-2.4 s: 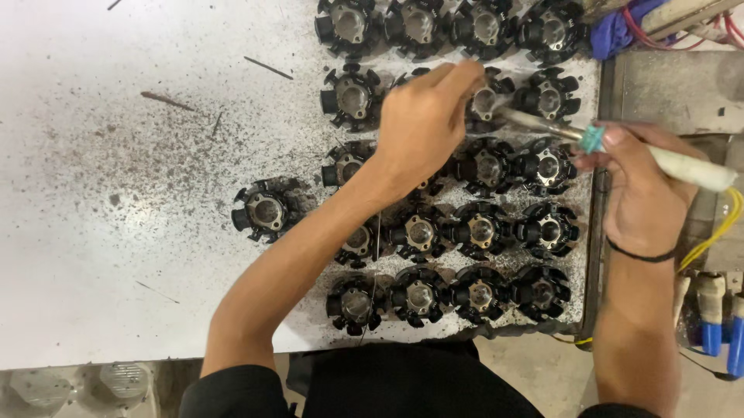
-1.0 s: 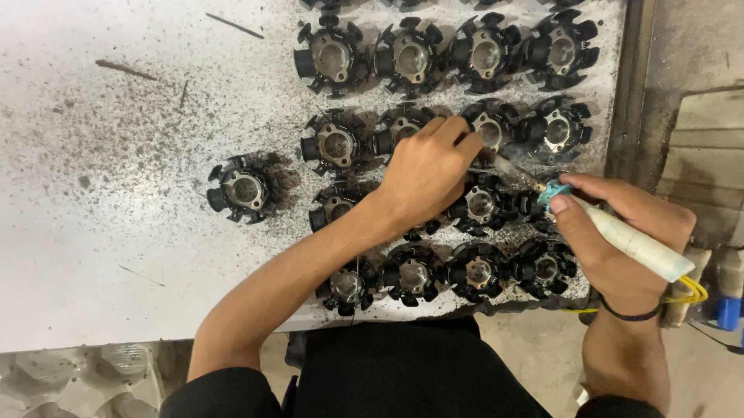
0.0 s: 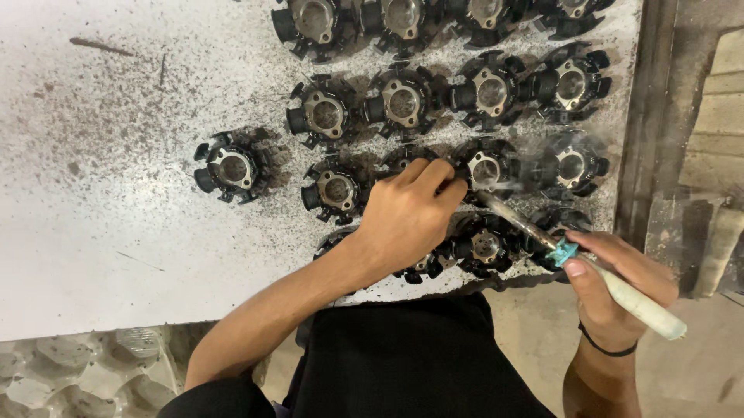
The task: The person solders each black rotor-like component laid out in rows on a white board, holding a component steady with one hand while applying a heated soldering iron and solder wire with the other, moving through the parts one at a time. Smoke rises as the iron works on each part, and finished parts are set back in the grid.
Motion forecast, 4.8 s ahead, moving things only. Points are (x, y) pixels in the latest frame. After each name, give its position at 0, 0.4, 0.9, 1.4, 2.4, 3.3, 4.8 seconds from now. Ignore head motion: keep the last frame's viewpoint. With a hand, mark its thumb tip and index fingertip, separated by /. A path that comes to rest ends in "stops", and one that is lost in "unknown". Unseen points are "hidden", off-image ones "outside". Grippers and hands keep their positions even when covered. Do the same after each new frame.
white soldering iron with teal collar: (581, 262) (583, 258) (580, 267) (579, 351) (554, 378) (484, 371) (469, 277)
thin silver solder wire: hidden hidden hidden hidden (356, 305) (269, 346) hidden
left hand: (443, 203)/(457, 190) (446, 195)/(455, 184) (450, 214)/(464, 197) (421, 297)/(449, 281) (449, 302)/(459, 289) (350, 318)/(362, 303) (334, 232)/(339, 221)
right hand: (573, 258)/(580, 238) (575, 254)/(583, 234) (551, 253)/(568, 225) (580, 354)/(583, 327) (537, 362)/(551, 340) (478, 370)/(484, 343) (463, 282)/(477, 253)

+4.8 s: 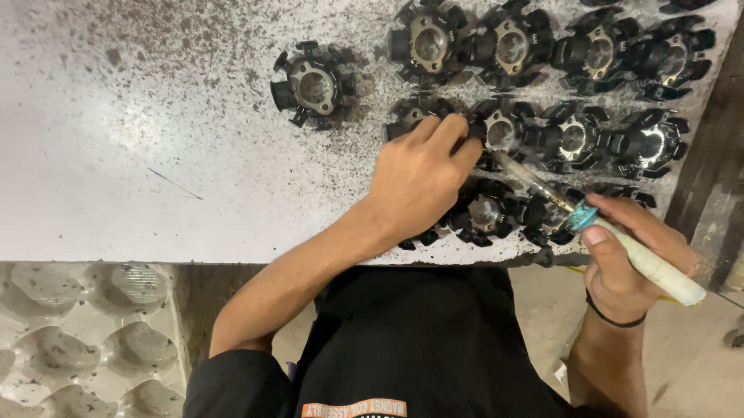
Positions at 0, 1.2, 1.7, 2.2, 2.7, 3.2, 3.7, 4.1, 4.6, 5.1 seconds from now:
white soldering iron with teal collar: (598, 225) (639, 151) (628, 108) (669, 87) outside outside outside (658, 97) (685, 55) outside
thin silver solder wire: hidden hidden (344, 242) (348, 250) (352, 212) (363, 190) (364, 192) (353, 213) (351, 225) (386, 61)
left hand: (452, 167)/(465, 155) (487, 69)/(509, 36) (466, 78)/(484, 49) (479, 69)/(502, 42) outside outside outside (477, 53)/(493, 31) (485, 58)/(495, 23) outside
right hand: (596, 228)/(605, 203) (640, 152)/(652, 127) (615, 104)/(627, 82) (672, 86)/(664, 64) outside outside outside (654, 98)/(658, 75) (666, 43)/(675, 17) outside

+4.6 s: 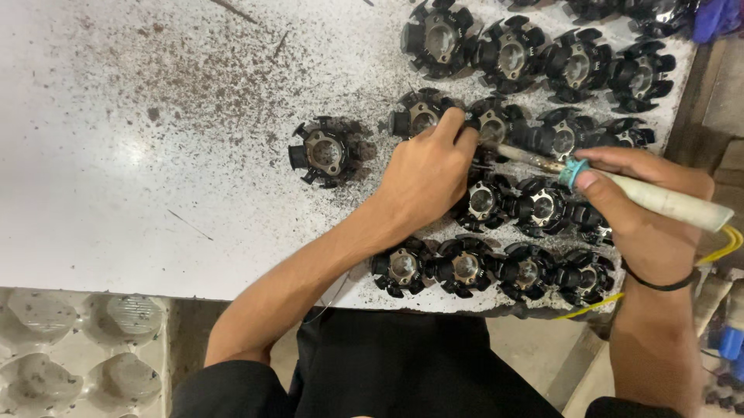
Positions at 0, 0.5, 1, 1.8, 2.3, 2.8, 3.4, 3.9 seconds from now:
white soldering iron with teal collar: (599, 183) (672, 19) outside (670, 54) (604, 188) (599, 183) (590, 175) outside
thin silver solder wire: (339, 287) (378, 157) (385, 149) (359, 234) (389, 216) (428, 194) (483, 162) (296, 126)
left hand: (457, 160)/(465, 137) outside outside (458, 31)/(470, 17) (455, 153)/(470, 136) (455, 155)/(465, 138) (430, 122)/(449, 101) outside
right hand: (585, 174)/(592, 155) (661, 29)/outside outside (681, 47)/(679, 27) (594, 184)/(596, 165) (588, 179)/(590, 158) (561, 166)/(569, 143) outside

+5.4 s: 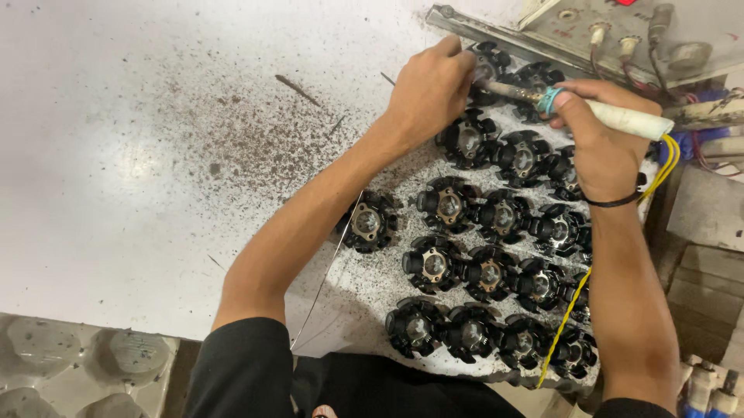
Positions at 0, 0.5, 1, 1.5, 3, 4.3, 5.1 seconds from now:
white soldering iron with teal collar: (570, 107) (556, 206) (547, 193) (551, 188) (535, 282) (523, 282) (526, 281)
thin silver solder wire: (345, 232) (293, 309) (274, 328) (277, 328) hidden hidden hidden
left hand: (467, 73)/(466, 67) (430, 144)/(441, 140) (438, 157)/(443, 148) (443, 154)/(451, 146) (406, 231)/(419, 221) (423, 237)/(430, 223) (419, 239)/(429, 224)
right hand: (570, 99)/(566, 91) (553, 203)/(553, 189) (543, 187)/(542, 172) (544, 179)/(540, 170) (530, 278)/(531, 264) (514, 277)/(521, 255) (520, 278)/(524, 262)

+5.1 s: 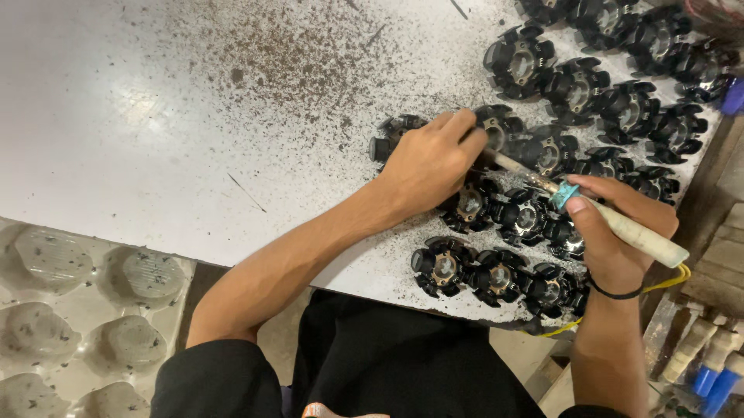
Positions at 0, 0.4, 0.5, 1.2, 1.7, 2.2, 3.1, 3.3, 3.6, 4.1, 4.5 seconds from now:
white soldering iron with teal collar: (581, 206) (555, 280) (543, 295) (545, 289) (568, 292) (510, 374) (511, 368) (513, 367) (513, 371) (533, 365) (512, 258)
thin silver solder wire: hidden hidden hidden hidden hidden (311, 315) (316, 300) (316, 301) (314, 301) (295, 283) (278, 266)
left hand: (462, 158)/(477, 139) (421, 212)/(441, 194) (415, 223)/(437, 204) (439, 233)/(453, 214) (434, 238)/(446, 225) (393, 301)/(418, 288) (409, 306)/(424, 291) (412, 307)/(425, 293) (416, 309)/(430, 292) (408, 311)/(424, 298) (353, 195)/(371, 178)
right hand: (575, 201)/(580, 185) (561, 273)/(564, 249) (542, 292)/(549, 268) (532, 276)/(543, 257) (563, 287)/(566, 273) (505, 377)/(510, 350) (502, 362)/(510, 338) (503, 361)/(510, 338) (499, 361)/(508, 338) (522, 355)/(531, 331) (511, 273)/(515, 242)

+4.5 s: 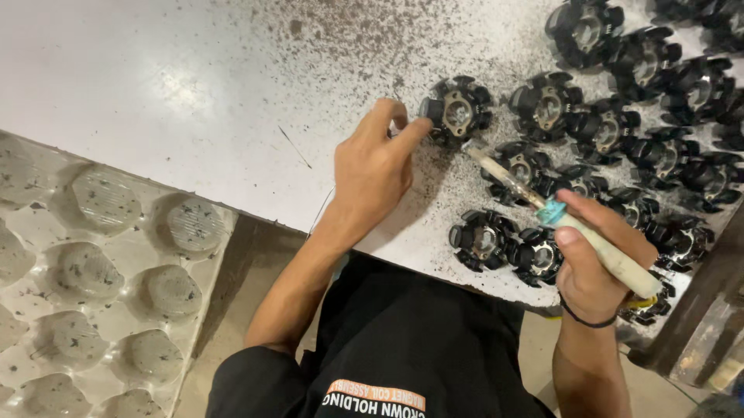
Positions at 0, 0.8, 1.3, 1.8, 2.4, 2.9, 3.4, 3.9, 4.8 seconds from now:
white soldering iron with teal collar: (564, 221) (556, 158) (557, 155) (729, 370) (723, 402) (714, 354) (714, 354) (714, 354) hidden
thin silver solder wire: (323, 207) (314, 196) (306, 211) (317, 246) (552, 411) (533, 371) (543, 378) (550, 377) hidden
blue-handled soldering iron: hidden hidden hidden hidden outside outside outside outside (704, 376)
left hand: (405, 140)/(426, 120) (419, 129)/(425, 109) (422, 122)/(425, 104) (411, 146)/(424, 135) (540, 403)/(552, 406) (524, 366)/(534, 368) (533, 369)/(546, 372) (541, 372)/(552, 372) (624, 346)/(633, 343)
right hand: (567, 229)/(572, 199) (535, 148)/(542, 126) (545, 147)/(542, 125) (726, 377)/outside outside/(727, 406) outside outside outside (553, 366)/(585, 360)

